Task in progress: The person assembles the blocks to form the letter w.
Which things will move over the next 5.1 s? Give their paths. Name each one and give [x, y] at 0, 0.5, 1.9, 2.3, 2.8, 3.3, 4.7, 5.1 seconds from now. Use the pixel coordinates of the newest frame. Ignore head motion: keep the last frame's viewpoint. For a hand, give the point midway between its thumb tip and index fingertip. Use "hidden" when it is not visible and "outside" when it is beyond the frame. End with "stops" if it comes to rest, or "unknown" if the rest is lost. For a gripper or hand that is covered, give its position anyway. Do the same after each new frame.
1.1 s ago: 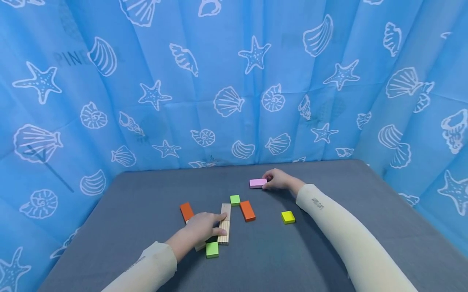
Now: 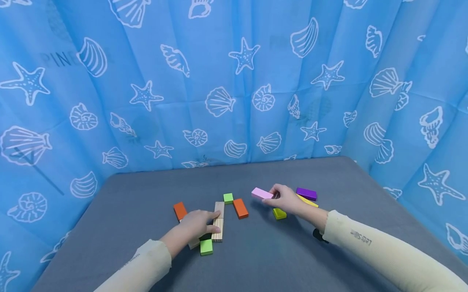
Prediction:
pink rectangular block: [263, 195] [262, 218] [254, 226] [251, 229] [249, 227] stops
right hand: [271, 200] [272, 224] [259, 226] [256, 231] [255, 230] [254, 228] [284, 206] [290, 210]

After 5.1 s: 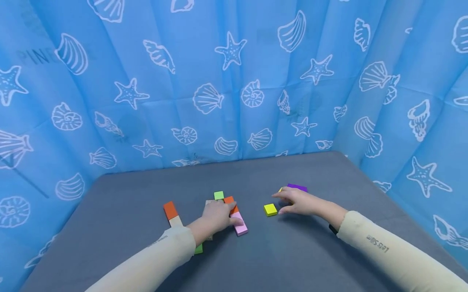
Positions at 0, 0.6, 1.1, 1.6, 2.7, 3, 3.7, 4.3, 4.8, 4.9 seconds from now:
small yellow square block: [271, 209] [269, 209] [267, 222] [263, 226] [254, 235] stops
long golden-yellow block: [284, 197] [284, 197] [284, 197] [284, 197] [284, 197] [284, 197] [289, 197] [281, 198] [269, 212] [267, 212]
right hand: [280, 207] [274, 212] [271, 224] [268, 228] [260, 238] [260, 234] [300, 203] [292, 200] [278, 208] [276, 209]

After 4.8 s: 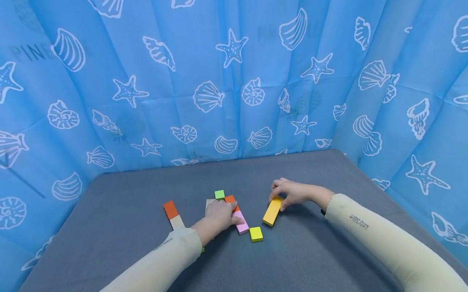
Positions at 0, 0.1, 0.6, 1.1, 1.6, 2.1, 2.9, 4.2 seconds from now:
right hand: [280, 207] [277, 208] [275, 204] [276, 214] [272, 213] [270, 214] [271, 215] [308, 191]

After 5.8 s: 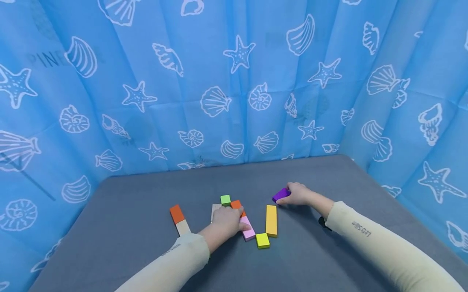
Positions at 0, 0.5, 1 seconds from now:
purple rectangular block: [282, 195] [274, 194] [271, 196]
right hand: [287, 197] [277, 191] [274, 194]

